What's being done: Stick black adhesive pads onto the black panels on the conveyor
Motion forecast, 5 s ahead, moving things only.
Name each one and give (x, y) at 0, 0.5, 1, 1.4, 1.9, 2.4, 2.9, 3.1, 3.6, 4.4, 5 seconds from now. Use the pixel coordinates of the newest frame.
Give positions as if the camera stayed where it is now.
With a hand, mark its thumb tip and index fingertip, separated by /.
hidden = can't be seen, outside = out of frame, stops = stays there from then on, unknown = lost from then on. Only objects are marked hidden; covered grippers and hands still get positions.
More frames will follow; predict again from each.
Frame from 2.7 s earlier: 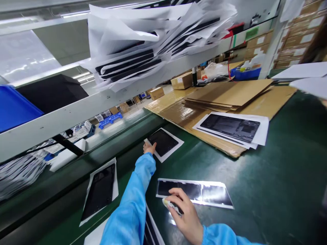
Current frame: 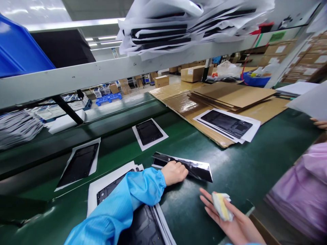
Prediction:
yellow and white wiping pad: (222, 206) (214, 189) (194, 181) (191, 187) (204, 198) (192, 168) (131, 174) (130, 175) (130, 176) stops
clear film strip of black pads: (183, 168) (186, 172) (184, 170) (183, 180) (180, 172) (180, 167) stops
black adhesive pad: hidden hidden hidden (178, 183) (142, 175) (122, 187) stops
left hand: (184, 169)/(181, 173) (184, 173)/(183, 173) (180, 180)/(179, 179) (175, 174)/(176, 172) (130, 172)/(131, 173) (108, 186)/(113, 184) (110, 186)/(115, 184) (110, 187)/(115, 184) (110, 187)/(115, 185) (111, 188)/(114, 184) (113, 191)/(115, 186)
right hand: (222, 198)/(212, 192) (213, 182)/(205, 180) (195, 175)/(190, 176) (190, 183)/(184, 183) (202, 193)/(199, 183) (182, 161)/(185, 168) (129, 172)/(129, 170) (128, 173)/(128, 170) (128, 173)/(129, 171) (128, 177)/(128, 174) (127, 177)/(127, 174)

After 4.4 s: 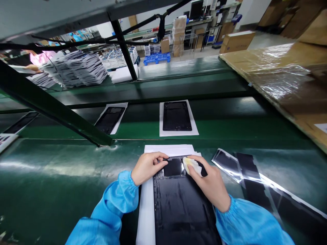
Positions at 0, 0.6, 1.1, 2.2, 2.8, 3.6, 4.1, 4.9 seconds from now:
yellow and white wiping pad: (192, 166) (192, 166) (192, 166) (196, 168) (218, 177) (216, 185) (272, 183) outside
black panel on white sheet: (184, 204) (184, 204) (184, 204) (184, 204) (184, 204) (162, 183) (213, 158) (203, 114)
black adhesive pad: (174, 167) (174, 167) (174, 167) (177, 165) (177, 165) (172, 152) (253, 133) (227, 101)
left hand: (166, 162)/(168, 159) (165, 164)/(167, 160) (167, 169)/(166, 162) (166, 183)/(169, 170) (174, 156)/(172, 157) (177, 144)/(174, 146) (227, 118)/(215, 111) (224, 116)/(219, 108)
right hand: (191, 165)/(188, 159) (190, 165)/(187, 159) (190, 164)/(187, 159) (193, 167)/(188, 162) (220, 175)/(215, 166) (220, 182)/(212, 162) (280, 184)/(256, 170) outside

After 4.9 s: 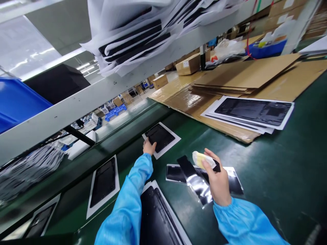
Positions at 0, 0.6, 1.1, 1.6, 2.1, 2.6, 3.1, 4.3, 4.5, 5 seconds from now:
yellow and white wiping pad: (203, 161) outside (202, 235) outside (164, 235) (155, 205) (147, 198) stops
clear film strip of black pads: (194, 180) (196, 179) (200, 187) (190, 181) (196, 161) stops
black adhesive pad: hidden hidden hidden (172, 223) (139, 237) (124, 214) (128, 214) (129, 211) stops
left hand: (158, 140)/(154, 137) (199, 208)/(200, 182) (202, 194)/(203, 188) (178, 217)/(183, 209) (141, 228)/(143, 218) (122, 213)/(125, 209) (129, 209)/(134, 206) stops
right hand: (203, 158)/(205, 150) outside/(211, 244) (200, 229)/(198, 227) (218, 242)/(211, 243) (160, 235)/(160, 235) (150, 207)/(153, 204) (144, 195)/(147, 189) (145, 197)/(146, 193) stops

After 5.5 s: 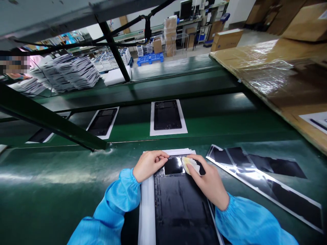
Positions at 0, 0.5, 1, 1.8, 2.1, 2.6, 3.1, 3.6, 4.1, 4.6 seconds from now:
yellow and white wiping pad: (191, 165) (190, 165) (190, 165) (190, 165) (190, 165) (172, 163) (188, 165) (222, 171) (217, 179) (215, 204)
black panel on white sheet: (183, 203) (183, 203) (183, 203) (183, 203) (183, 203) (183, 203) (183, 203) (183, 203) (178, 200) (191, 214)
black adhesive pad: (174, 165) (173, 165) (173, 166) (173, 166) (173, 166) (174, 166) (174, 166) (174, 166) (177, 165) (194, 177)
left hand: (166, 160)/(168, 159) (166, 162)/(168, 158) (166, 162)/(168, 158) (165, 164)/(164, 152) (165, 171)/(167, 163) (166, 182)/(170, 174) (168, 179)/(170, 173) (188, 175)/(188, 163) (176, 152)/(174, 154) (191, 157)/(191, 158)
right hand: (190, 163)/(187, 159) (190, 163)/(187, 158) (190, 163)/(187, 158) (189, 163)/(186, 159) (189, 163)/(186, 159) (175, 162)/(172, 157) (189, 163)/(186, 157) (220, 167)/(219, 164) (220, 176)/(211, 171) (219, 195)/(205, 189)

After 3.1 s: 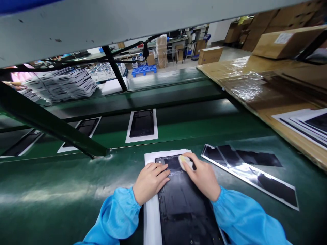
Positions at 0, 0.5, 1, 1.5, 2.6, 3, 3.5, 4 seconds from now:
yellow and white wiping pad: (185, 162) (215, 166) (211, 173) (210, 192) (230, 176) (241, 191) (252, 212) (244, 210)
black panel on white sheet: (184, 202) (184, 202) (174, 197) (175, 197) (175, 117) (166, 119) stops
clear film strip of black pads: (246, 157) (246, 157) (246, 157) (246, 157) (246, 157) (246, 158) (266, 177) (265, 177)
black adhesive pad: (173, 163) (173, 163) (176, 164) (190, 167) (197, 106) hidden hidden hidden
left hand: (168, 177)/(170, 172) (186, 173)/(185, 161) (174, 152)/(173, 155) (187, 153)/(188, 155) (197, 114)/(194, 111) (230, 156)/(230, 144) (246, 183)/(248, 162) (242, 188)/(241, 161)
right hand: (186, 160)/(183, 156) (212, 162)/(212, 160) (213, 169)/(206, 167) (213, 183)/(201, 181) (234, 174)/(225, 168) (248, 187)/(232, 180) (257, 207)/(240, 198) (244, 203)/(232, 198)

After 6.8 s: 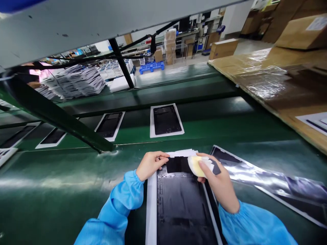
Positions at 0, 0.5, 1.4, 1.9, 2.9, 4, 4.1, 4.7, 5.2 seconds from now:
yellow and white wiping pad: (200, 165) (194, 167) (193, 168) (192, 169) (192, 168) (176, 165) (184, 165) (212, 170) (216, 179)
left hand: (167, 160)/(169, 159) (168, 162)/(171, 161) (168, 162)/(170, 161) (168, 162)/(170, 160) (169, 166)/(172, 160) (166, 184)/(169, 175) (167, 184)/(170, 175) (175, 170)/(176, 166) (176, 155)/(175, 158)
right hand: (199, 160)/(197, 156) (195, 163)/(193, 160) (194, 164)/(192, 161) (192, 165)/(190, 162) (192, 165)/(190, 162) (178, 164)/(174, 161) (184, 163)/(181, 160) (214, 166)/(210, 161) (219, 174)/(211, 172)

